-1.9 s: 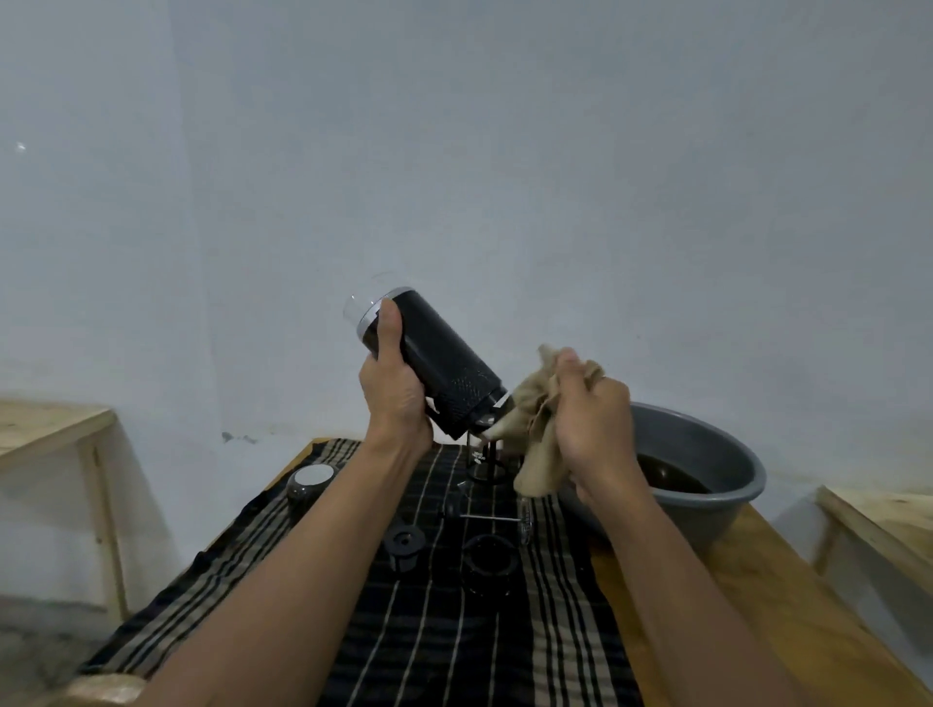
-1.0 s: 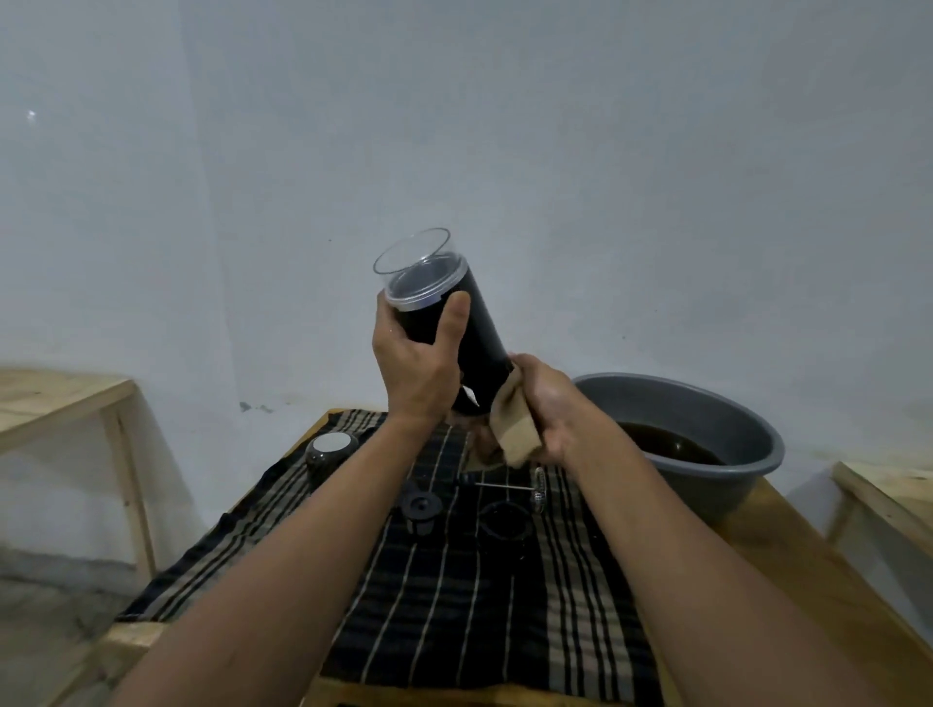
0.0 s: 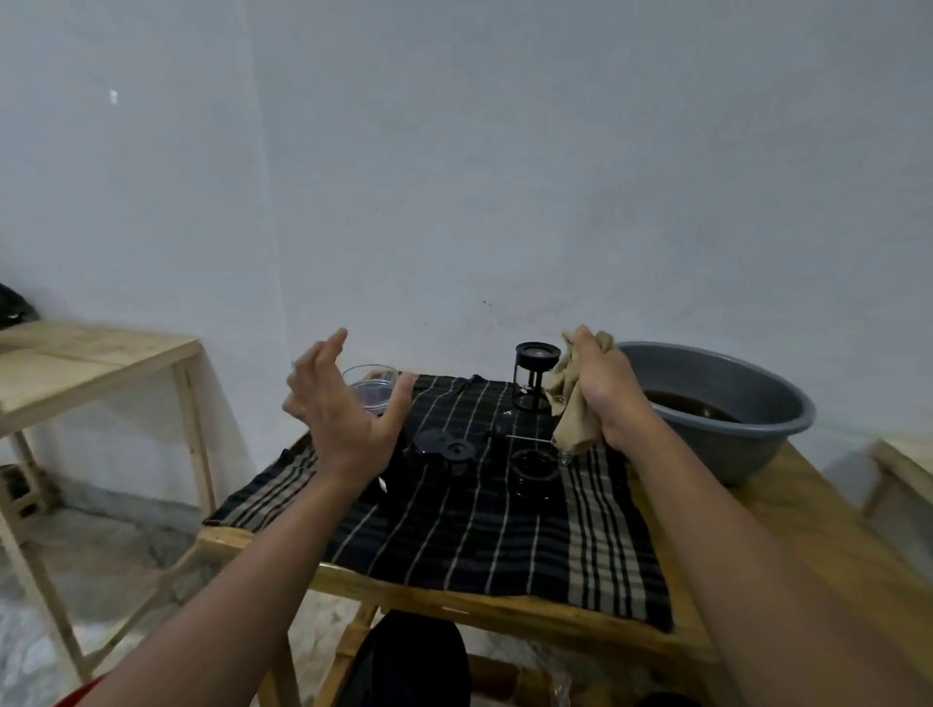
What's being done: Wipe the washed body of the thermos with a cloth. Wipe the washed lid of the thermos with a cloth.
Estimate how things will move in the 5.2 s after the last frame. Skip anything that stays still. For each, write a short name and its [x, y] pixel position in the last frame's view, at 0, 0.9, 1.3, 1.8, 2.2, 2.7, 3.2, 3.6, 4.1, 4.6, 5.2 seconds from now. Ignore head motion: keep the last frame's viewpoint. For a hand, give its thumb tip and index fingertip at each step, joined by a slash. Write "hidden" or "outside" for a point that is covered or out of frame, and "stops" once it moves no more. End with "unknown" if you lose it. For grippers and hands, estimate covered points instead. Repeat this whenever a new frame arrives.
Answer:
beige wiping cloth: [570, 396] [585, 501] [591, 500] [566, 451] [589, 426] [569, 377] [561, 399] [587, 369] [584, 374] [561, 413] [573, 382]
black cup-shaped screw lid: [534, 474] [541, 449] [549, 446] [540, 414] [555, 414] [553, 375] [539, 370] [549, 371] [561, 373] [552, 364] [561, 356]
left hand: [408, 374]/[348, 339] [548, 468]/[555, 424] [545, 460]/[550, 414] [561, 439]/[552, 392] [575, 448]/[575, 397] [549, 344]/[557, 367] [532, 349]/[552, 352] [562, 338]/[582, 377] [538, 336]/[554, 366] [539, 333]/[542, 361] [555, 337]/[552, 356]
right hand: [576, 330]/[559, 343] [530, 412]/[552, 395] [545, 392]/[544, 448] [584, 369]/[547, 390] [579, 364]/[547, 380] [584, 330]/[549, 338] [591, 337]/[541, 353] [572, 349]/[566, 359] [608, 317]/[563, 337] [573, 335]/[559, 372] [586, 329]/[562, 368]

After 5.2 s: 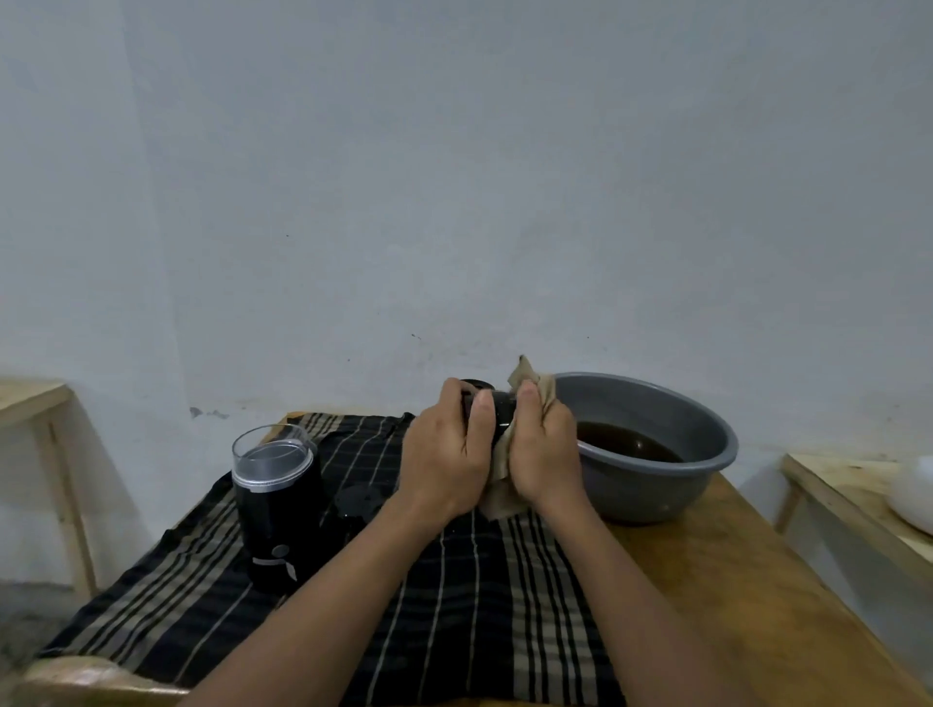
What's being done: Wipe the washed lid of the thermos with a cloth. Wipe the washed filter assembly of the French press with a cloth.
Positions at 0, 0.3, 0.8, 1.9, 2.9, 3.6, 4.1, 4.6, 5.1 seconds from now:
beige wiping cloth: [510, 437] [489, 465] [515, 456] [491, 514] [502, 489] [522, 549] [525, 480] [513, 420] [497, 415]
black cup-shaped screw lid: [496, 411] [473, 414] [479, 423] [458, 412] [444, 422] [456, 548] [453, 564] stops
small black filter capsule with hinged cap: hidden hidden hidden hidden hidden hidden hidden [430, 439] [487, 457]
left hand: [488, 394]/[486, 411] [447, 376]/[459, 409] [454, 381]/[468, 408] [477, 384]/[490, 406] [457, 399]/[422, 406] [484, 545]/[441, 519] [427, 491]/[398, 474] [449, 426]/[438, 429] [463, 401]/[502, 423]
right hand: [521, 379]/[498, 422] [504, 394]/[487, 421] [525, 376]/[501, 411] [487, 392]/[448, 401] [536, 420]/[524, 428] [519, 598]/[507, 543] [542, 448]/[516, 440] [525, 395]/[519, 386] [504, 429]/[483, 404]

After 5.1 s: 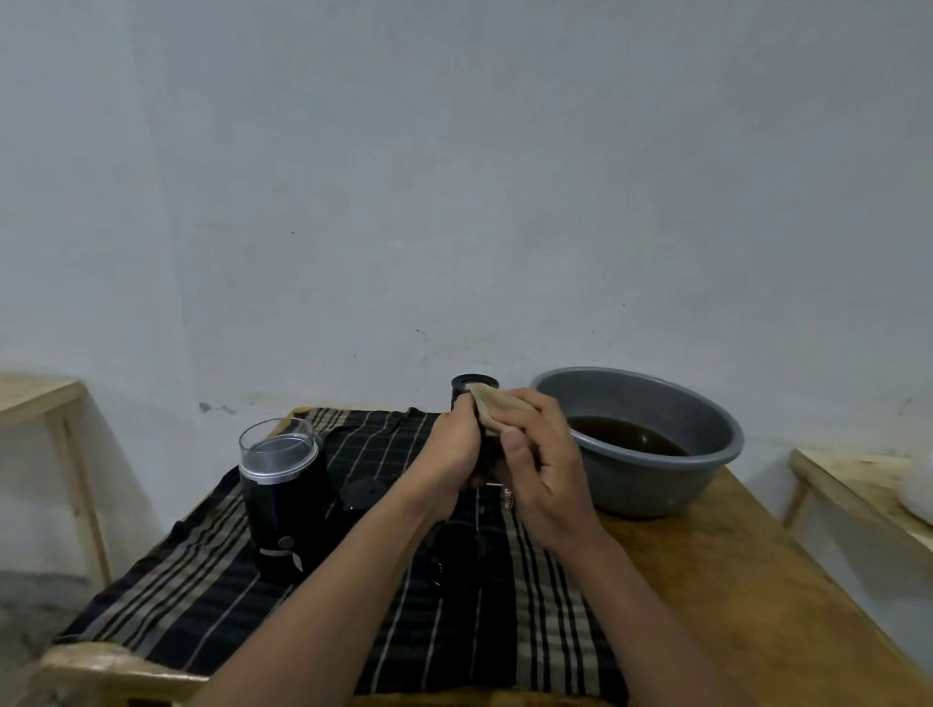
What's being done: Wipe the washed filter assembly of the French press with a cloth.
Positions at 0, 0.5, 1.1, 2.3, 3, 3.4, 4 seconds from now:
beige wiping cloth: [499, 408] [528, 389] [557, 381] [570, 456] [568, 412] [562, 434] [553, 472]
small black filter capsule with hinged cap: [488, 449] [513, 437] [544, 422] [558, 418] [530, 413] [528, 427] [523, 428]
left hand: [465, 395]/[504, 417] [494, 358]/[511, 392] [539, 366]/[548, 422] [566, 398]/[540, 409] [547, 435]/[540, 400] [553, 442]/[551, 424] [547, 448]/[538, 445]
right hand: [505, 422]/[485, 397] [516, 380]/[509, 385] [560, 374]/[553, 369] [561, 390]/[547, 394] [569, 403]/[554, 400] [557, 420]/[557, 444] [541, 434]/[533, 433]

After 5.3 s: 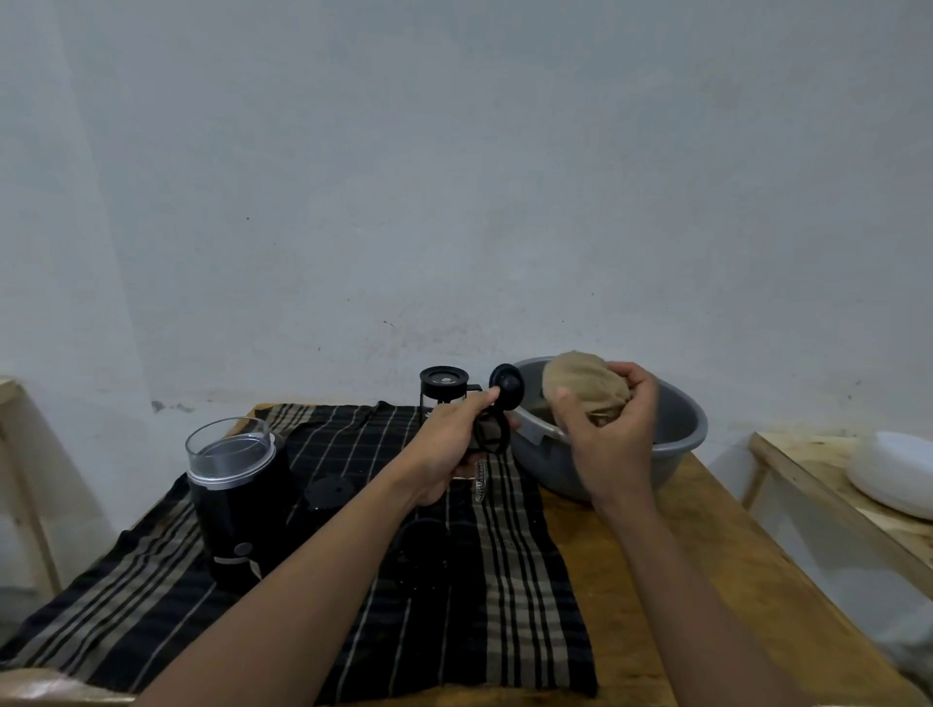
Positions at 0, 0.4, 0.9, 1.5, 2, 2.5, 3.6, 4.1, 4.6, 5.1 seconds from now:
beige wiping cloth: [585, 385] [515, 449] [540, 466] [544, 466] [600, 371] [505, 452] [538, 403] [540, 359] [527, 377] [518, 468]
small black filter capsule with hinged cap: [496, 415] [509, 412] [515, 426] [521, 420] [482, 417] [474, 404] [505, 401] [512, 411] [506, 418] [431, 437]
left hand: [493, 385]/[517, 424] [509, 376]/[487, 436] [510, 376]/[526, 421] [501, 362]/[516, 397] [483, 369]/[479, 424] [466, 379]/[473, 394] [531, 385]/[527, 384] [508, 393]/[524, 387] [509, 397]/[521, 406] [441, 447]/[446, 407]
right hand: [563, 384]/[603, 366] [492, 477]/[494, 436] [532, 444]/[502, 450] [526, 431]/[509, 448] [611, 354]/[584, 381] [522, 390]/[500, 410] [565, 368]/[508, 385] [544, 344]/[534, 344] [521, 372]/[506, 369] [510, 405]/[494, 435]

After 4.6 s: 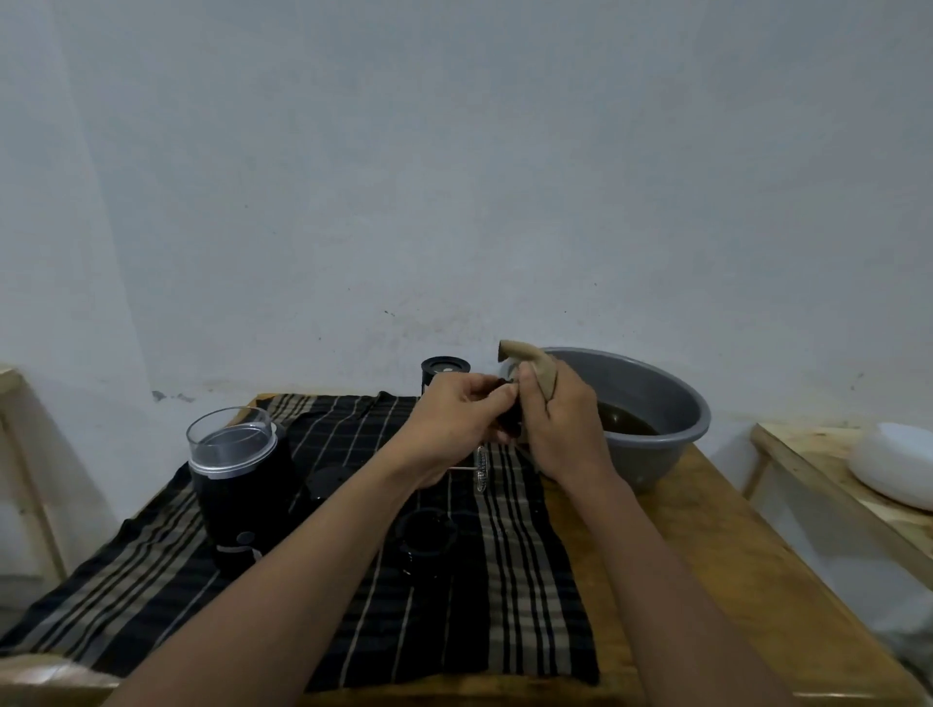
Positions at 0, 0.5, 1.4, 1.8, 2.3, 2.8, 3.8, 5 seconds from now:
beige wiping cloth: [531, 367] [520, 458] [504, 487] [524, 511] [481, 459] [480, 449] [557, 384] [537, 357]
small black filter capsule with hinged cap: [509, 408] [433, 427] [432, 528] stops
flat round black cap: [328, 481] [328, 481] [328, 481] [328, 481] [328, 481] [325, 489] [539, 388] [526, 416]
left hand: [512, 387]/[524, 396] [443, 437]/[448, 397] [448, 542]/[434, 521] [345, 357]/[324, 336] [337, 441]/[327, 425] [343, 501]/[326, 468] [550, 425]/[547, 383] [527, 364]/[570, 383]
right hand: [524, 362]/[509, 359] [513, 396]/[497, 426] [482, 426]/[475, 460] [497, 471]/[501, 477] [450, 415]/[451, 428] [454, 412]/[455, 428] [553, 378]/[553, 371] [547, 353]/[535, 345]

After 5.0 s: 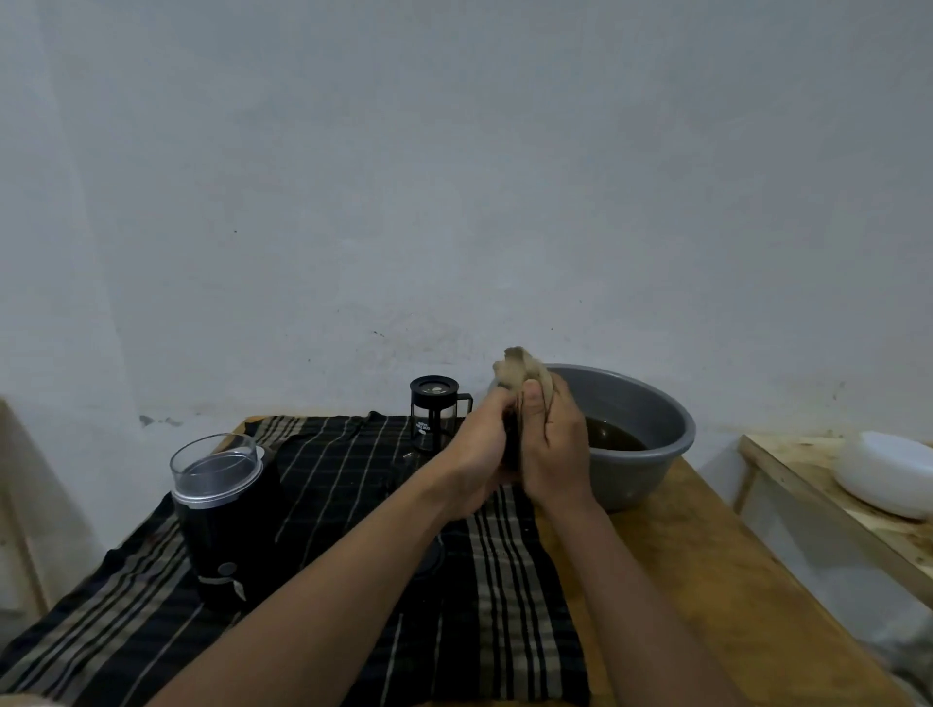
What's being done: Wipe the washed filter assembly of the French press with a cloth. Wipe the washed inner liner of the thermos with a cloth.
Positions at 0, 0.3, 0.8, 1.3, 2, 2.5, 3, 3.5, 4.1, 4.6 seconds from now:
beige wiping cloth: [522, 376] [484, 372] [477, 361] [520, 400] [512, 408] [484, 427] [457, 441] [462, 365] [510, 393] [558, 421]
flat round black cap: [512, 434] [496, 419] [474, 397] hidden hidden [355, 543] stops
smoky translucent plastic cup: hidden hidden hidden hidden hidden hidden hidden [323, 316] [525, 358] [487, 363]
left hand: [512, 383]/[555, 401] [456, 354]/[525, 390] [484, 384]/[508, 395] [373, 499]/[355, 491] [381, 545]/[342, 538] [298, 346]/[266, 355] [244, 456]/[248, 453] [288, 285]/[309, 308] [516, 305]/[512, 349] [492, 331]/[474, 308]
right hand: [530, 373]/[520, 364] [495, 392]/[494, 365] [483, 357]/[468, 370] [558, 356]/[516, 363] [544, 354]/[504, 360] [511, 367]/[475, 376] [476, 373]/[446, 398] [466, 326]/[472, 326] [449, 418]/[476, 356] [550, 394]/[545, 378]

